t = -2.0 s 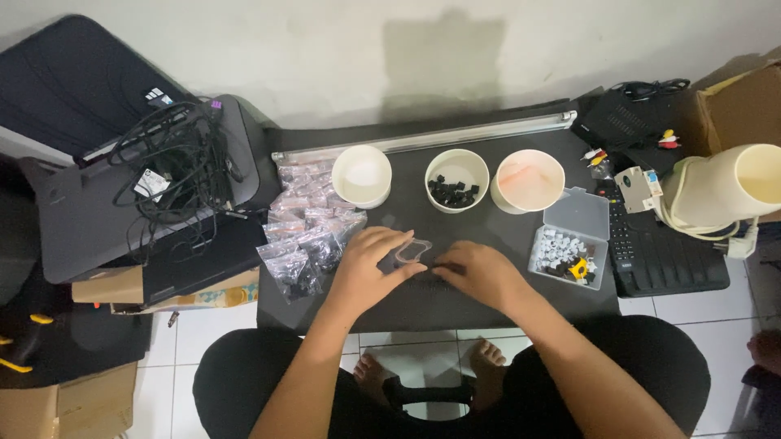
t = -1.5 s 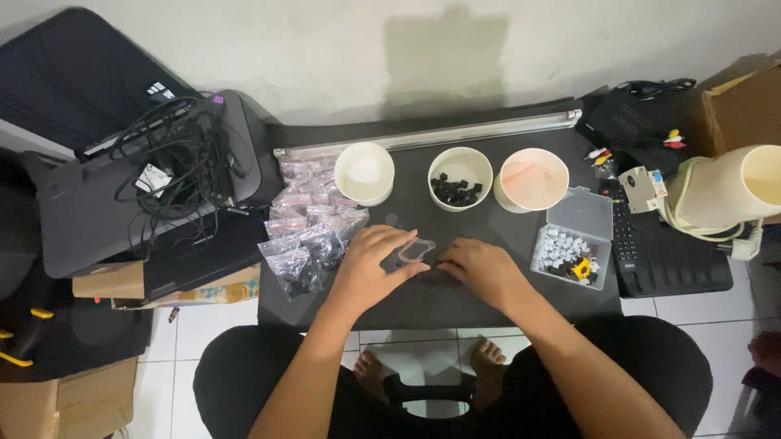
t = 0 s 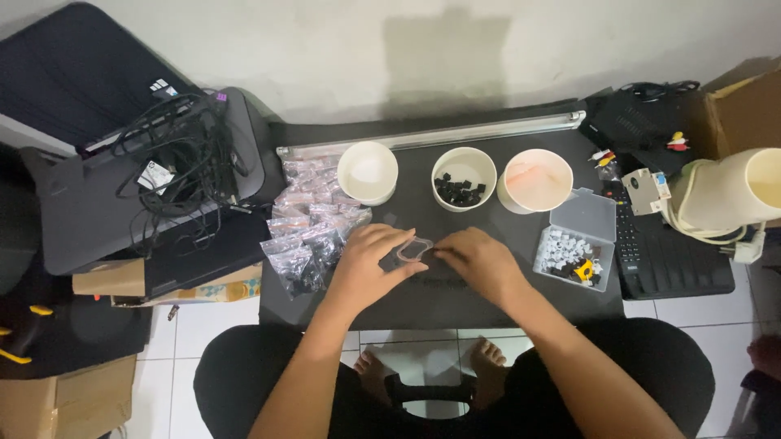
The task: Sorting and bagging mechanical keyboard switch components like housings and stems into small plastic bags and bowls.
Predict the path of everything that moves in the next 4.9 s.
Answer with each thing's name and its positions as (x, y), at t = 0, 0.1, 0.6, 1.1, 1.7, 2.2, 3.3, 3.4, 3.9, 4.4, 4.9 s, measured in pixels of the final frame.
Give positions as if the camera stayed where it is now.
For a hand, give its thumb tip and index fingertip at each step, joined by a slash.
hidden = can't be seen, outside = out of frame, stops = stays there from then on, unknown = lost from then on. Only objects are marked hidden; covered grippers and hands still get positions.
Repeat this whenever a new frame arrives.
left hand: (422, 268)/(415, 233) (422, 270)/(416, 234) (425, 273)/(420, 241) (407, 260)/(400, 231) (412, 266)/(405, 234) (423, 272)/(414, 238) (411, 262)/(405, 231) (410, 262)/(404, 231) (421, 273)/(416, 241) (412, 263)/(405, 232) (410, 263)/(404, 232)
right hand: (439, 253)/(439, 248) (449, 237)/(445, 232) (438, 254)/(432, 245) (418, 263)/(420, 254) (440, 239)/(439, 232) (439, 249)/(435, 241) (417, 291)/(418, 293) (412, 293)/(413, 294) (443, 252)/(441, 241) (439, 260)/(437, 253) (425, 284)/(428, 272)

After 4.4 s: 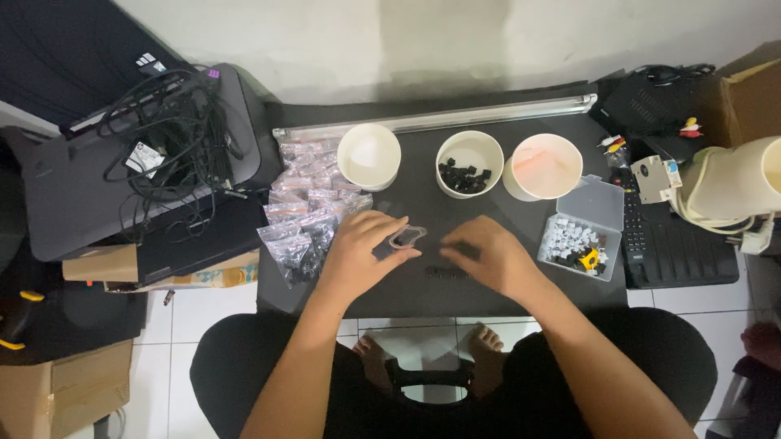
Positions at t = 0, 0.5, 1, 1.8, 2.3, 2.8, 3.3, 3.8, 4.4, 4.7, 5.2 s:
small clear zip bag: (404, 239) (404, 239) (414, 246) (406, 240) (410, 239) (420, 247) (417, 243) (417, 240) (425, 250) (419, 244) (422, 244)
small black switch housing: hidden hidden hidden hidden hidden hidden hidden hidden hidden (468, 271) (451, 277)
left hand: (415, 253)/(409, 221) (414, 253)/(408, 221) (424, 263)/(421, 230) (415, 254)/(411, 222) (419, 252)/(414, 220) (430, 265)/(425, 231) (425, 260)/(421, 227) (422, 258)/(421, 224) (437, 269)/(430, 234) (428, 260)/(423, 225) (432, 260)/(426, 227)
right hand: (443, 250)/(441, 242) (429, 274)/(431, 262) (453, 239)/(458, 228) (437, 273)/(438, 262) (443, 262)/(441, 258) (440, 252)/(440, 230) (456, 278)/(460, 271) (441, 284)/(438, 280) (449, 251)/(448, 231) (481, 266)/(481, 254) (451, 280)/(453, 273)

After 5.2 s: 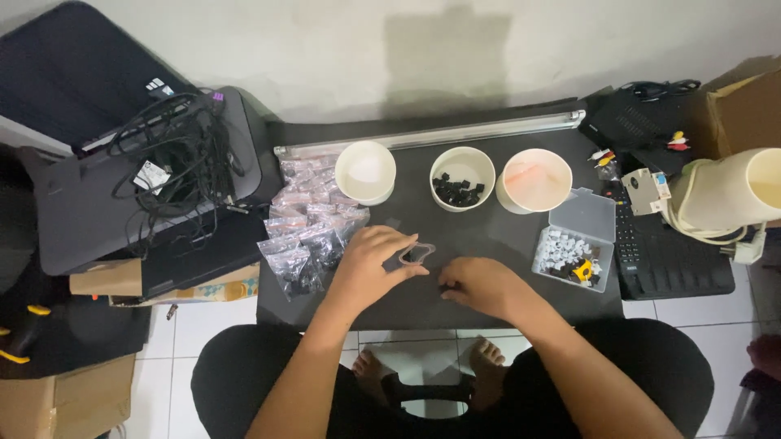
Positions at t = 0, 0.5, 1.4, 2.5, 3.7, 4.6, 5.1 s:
small clear zip bag: (414, 255) (416, 259) (408, 264) (423, 254) (419, 241) (419, 232) (426, 240)
small black switch housing: (444, 288) (454, 231) hidden hidden hidden hidden hidden
left hand: (424, 271)/(418, 239) (424, 276)/(421, 242) (426, 286)/(404, 249) (418, 260)/(411, 255) (426, 256)/(422, 248) (428, 251)/(419, 242) (421, 253)/(413, 246)
right hand: (445, 291)/(447, 284) (458, 239)/(455, 227) (444, 266)/(437, 257) (443, 252)/(441, 245) (438, 265)/(438, 243) (438, 256)/(435, 250) (437, 255)/(438, 248)

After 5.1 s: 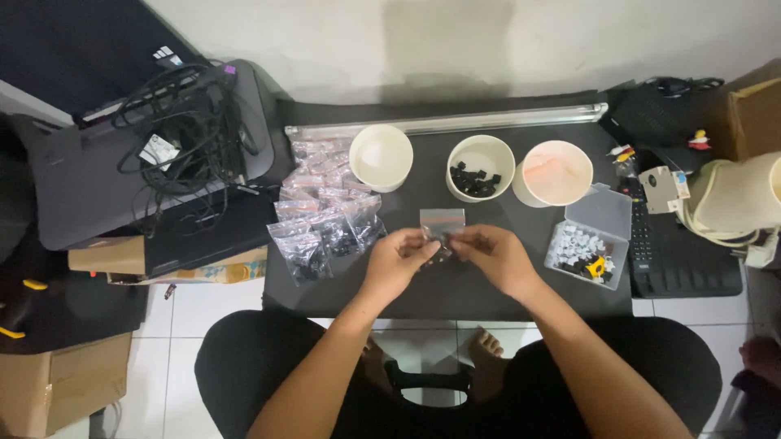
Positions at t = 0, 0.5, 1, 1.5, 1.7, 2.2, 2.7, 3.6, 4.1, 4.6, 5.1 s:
small clear zip bag: (442, 230) (372, 235) (348, 244) (344, 241) (332, 226) (345, 243) stops
white paper bowl of black switch parts: (480, 168) (480, 168) (480, 168) (480, 168) (480, 168) (480, 168) (478, 170) (449, 207) (451, 213) (454, 207) (455, 202)
left hand: (439, 244)/(429, 237) (360, 252)/(352, 235) (326, 250)/(317, 243) (325, 248)/(306, 234) (357, 235)/(346, 245) (442, 249)/(435, 254) (453, 175)/(444, 180) (423, 238)/(422, 239) (427, 241)/(427, 239) (429, 231)/(429, 231) (430, 230)/(429, 228)
right hand: (455, 247)/(456, 239) (388, 250)/(387, 239) (358, 250)/(362, 240) (350, 250)/(356, 233) (393, 241)/(397, 230) (488, 239)/(486, 236) (496, 194)/(486, 210) (473, 234)/(473, 247) (477, 236)/(472, 240) (485, 231)/(481, 239) (481, 228)/(478, 239)

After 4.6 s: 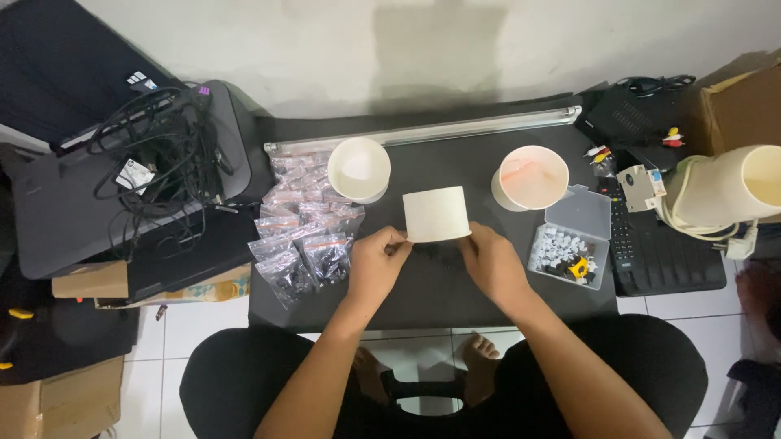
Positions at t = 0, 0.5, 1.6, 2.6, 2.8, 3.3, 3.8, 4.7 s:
white paper bowl of black switch parts: (436, 215) (436, 210) (448, 179) stops
bunch of black switch housings: hidden (436, 248) hidden (479, 237) (468, 246) (479, 241) (492, 236) (492, 236)
left hand: (410, 241)/(410, 240) (411, 239)/(410, 238) (415, 234)/(414, 224) (424, 256)/(417, 241) (424, 269)/(418, 249) (423, 266)/(418, 245) (425, 254)/(425, 245) (419, 258)/(415, 231)
right hand: (467, 237)/(463, 245) (462, 235)/(461, 246) (424, 256)/(413, 229) (468, 238)/(476, 225) (457, 245)/(458, 231) (442, 251)/(445, 241) (435, 259)/(434, 249) (432, 256)/(431, 251)

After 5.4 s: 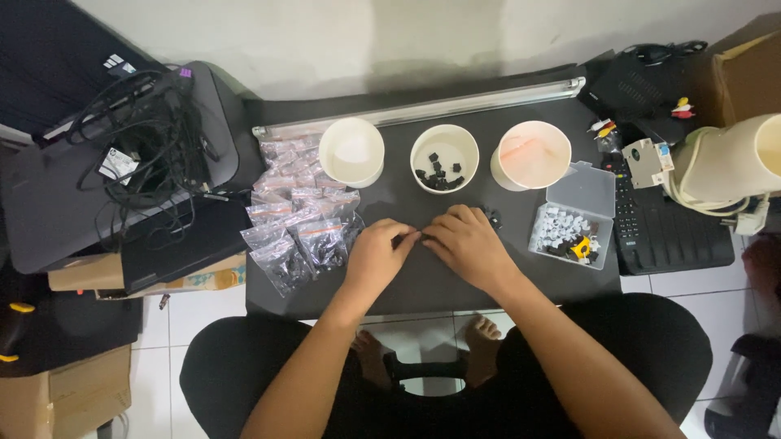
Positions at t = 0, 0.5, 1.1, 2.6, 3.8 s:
right hand: (427, 243)/(430, 234) (426, 239)/(432, 234) (469, 219)/(471, 214) (435, 244)/(435, 230) (437, 254)/(430, 240)

